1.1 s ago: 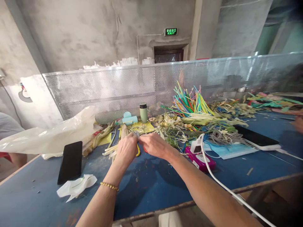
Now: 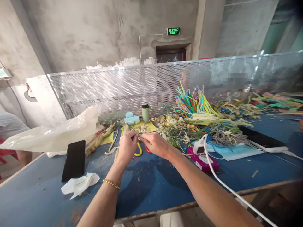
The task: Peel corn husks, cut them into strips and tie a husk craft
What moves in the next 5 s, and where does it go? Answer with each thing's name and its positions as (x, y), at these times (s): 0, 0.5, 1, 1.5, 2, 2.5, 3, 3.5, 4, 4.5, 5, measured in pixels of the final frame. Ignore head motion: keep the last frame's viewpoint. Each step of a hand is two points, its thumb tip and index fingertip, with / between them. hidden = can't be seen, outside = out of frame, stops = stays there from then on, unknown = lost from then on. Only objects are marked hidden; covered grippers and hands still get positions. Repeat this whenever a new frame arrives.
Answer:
knotted bundle of corn husk strips: (139, 137) (141, 143) (137, 143) (129, 144) (136, 144) (136, 143) (137, 143) (138, 143) (135, 142) (136, 150) (136, 140)
left hand: (136, 136)/(139, 140) (146, 148)/(148, 152) (137, 148)/(137, 151) (138, 134)/(137, 136) (144, 137)/(142, 136) (145, 137)/(142, 132) (146, 135)/(142, 134) (148, 143)/(145, 144) (137, 142)/(139, 142) (142, 134)/(139, 137) (142, 133)/(142, 135)
right hand: (141, 139)/(144, 144) (146, 136)/(146, 139) (147, 135)/(146, 136) (149, 135)/(148, 135) (144, 137)/(143, 138) (143, 136)/(144, 138) (143, 136)/(144, 138) (145, 137)/(145, 138) (144, 141)/(144, 145) (140, 135)/(140, 135) (141, 134)/(144, 135)

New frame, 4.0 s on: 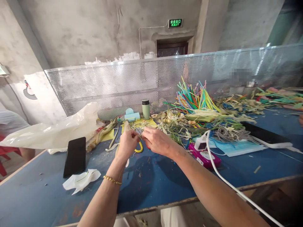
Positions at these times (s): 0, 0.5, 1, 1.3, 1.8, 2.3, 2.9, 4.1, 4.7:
knotted bundle of corn husk strips: (136, 139) (137, 147) (137, 137) (139, 133) (139, 134) (137, 142) (136, 140) (135, 148) (135, 148)
left hand: (138, 138)/(140, 139) (142, 131)/(139, 134) (143, 130)/(143, 132) (140, 132)/(142, 135) (142, 131)/(142, 135) (146, 131)/(145, 133) (140, 135)/(139, 140) (148, 137)/(145, 145) (146, 136)/(145, 139)
right hand: (145, 137)/(145, 142) (141, 132)/(141, 131) (142, 130)/(145, 132) (141, 131)/(145, 134) (142, 130)/(145, 133) (143, 131)/(148, 134) (144, 137)/(146, 140) (148, 134)/(146, 135) (147, 131)/(146, 135)

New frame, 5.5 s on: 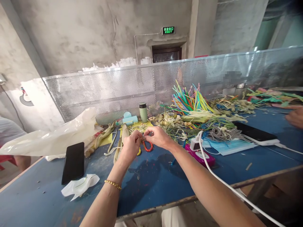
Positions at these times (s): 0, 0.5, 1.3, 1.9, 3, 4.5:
knotted bundle of corn husk strips: (139, 140) (140, 138) (138, 139) (140, 155) (135, 156) (136, 153)
left hand: (140, 139)/(142, 140) (137, 138)/(140, 139) (135, 135)/(135, 139) (139, 135)/(140, 141) (141, 141)/(142, 143) (139, 138)/(139, 132)
right hand: (146, 138)/(144, 138) (143, 136)/(144, 137) (144, 142)/(145, 144) (144, 142)/(145, 145) (144, 136)/(139, 135) (140, 136)/(144, 140)

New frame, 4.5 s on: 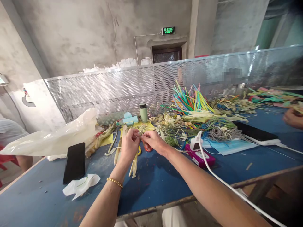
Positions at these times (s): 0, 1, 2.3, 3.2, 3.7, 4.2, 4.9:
knotted bundle of corn husk strips: (136, 153) (141, 156) (144, 154) (143, 151) (136, 152) stops
left hand: (139, 138)/(139, 132) (141, 138)/(140, 142) (140, 137)/(141, 138) (136, 139)/(137, 136) (133, 141)/(138, 140) (134, 141)/(138, 141) (142, 143)/(144, 142)
right hand: (140, 136)/(144, 141) (143, 138)/(145, 141) (141, 133)/(144, 138) (142, 136)/(144, 139) (148, 137)/(147, 140) stops

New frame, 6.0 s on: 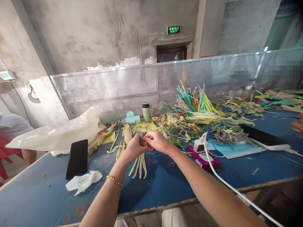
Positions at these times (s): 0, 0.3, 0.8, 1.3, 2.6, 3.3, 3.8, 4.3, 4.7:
scissors with red and yellow handles: (145, 144) (145, 144) (145, 144) (145, 144) (139, 143) (147, 140) (152, 150) (147, 148) (148, 148)
knotted bundle of corn husk strips: (142, 156) (144, 152) (146, 152) (140, 137) (134, 132) (126, 135) stops
left hand: (149, 148)/(144, 142) (144, 141)/(144, 145) (144, 138)/(143, 144) (144, 136)/(143, 139) (132, 127)/(134, 129) (125, 126)/(126, 128) (128, 129)/(128, 131) stops
right hand: (145, 139)/(146, 143) (146, 138)/(145, 141) (146, 135)/(146, 138) (143, 140)/(143, 142) (143, 142)/(145, 141) (146, 142)/(147, 140) (145, 146)/(149, 148) (140, 149)/(146, 148) (139, 148)/(146, 147)

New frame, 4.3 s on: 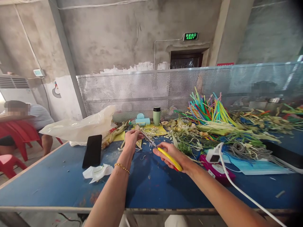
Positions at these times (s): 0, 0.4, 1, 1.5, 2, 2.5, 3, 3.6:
scissors with red and yellow handles: (161, 151) (161, 150) (160, 147) (162, 147) (164, 156) (166, 163) stops
knotted bundle of corn husk strips: (138, 136) (139, 136) (141, 136) (141, 136) (141, 132) (153, 130) (185, 118) (190, 119)
left hand: (142, 131)/(142, 133) (142, 131)/(141, 133) (147, 134)/(146, 135) (147, 133)/(146, 135) (139, 128)/(139, 128) (146, 130)/(146, 131) (160, 138)/(158, 140) (175, 139)/(175, 138)
right hand: (152, 151)/(157, 151) (152, 150)/(157, 150) (151, 146)/(157, 146) (155, 146)/(158, 146) (162, 154)/(164, 151) (154, 134)/(152, 130) (187, 116)/(185, 119) (191, 115)/(189, 120)

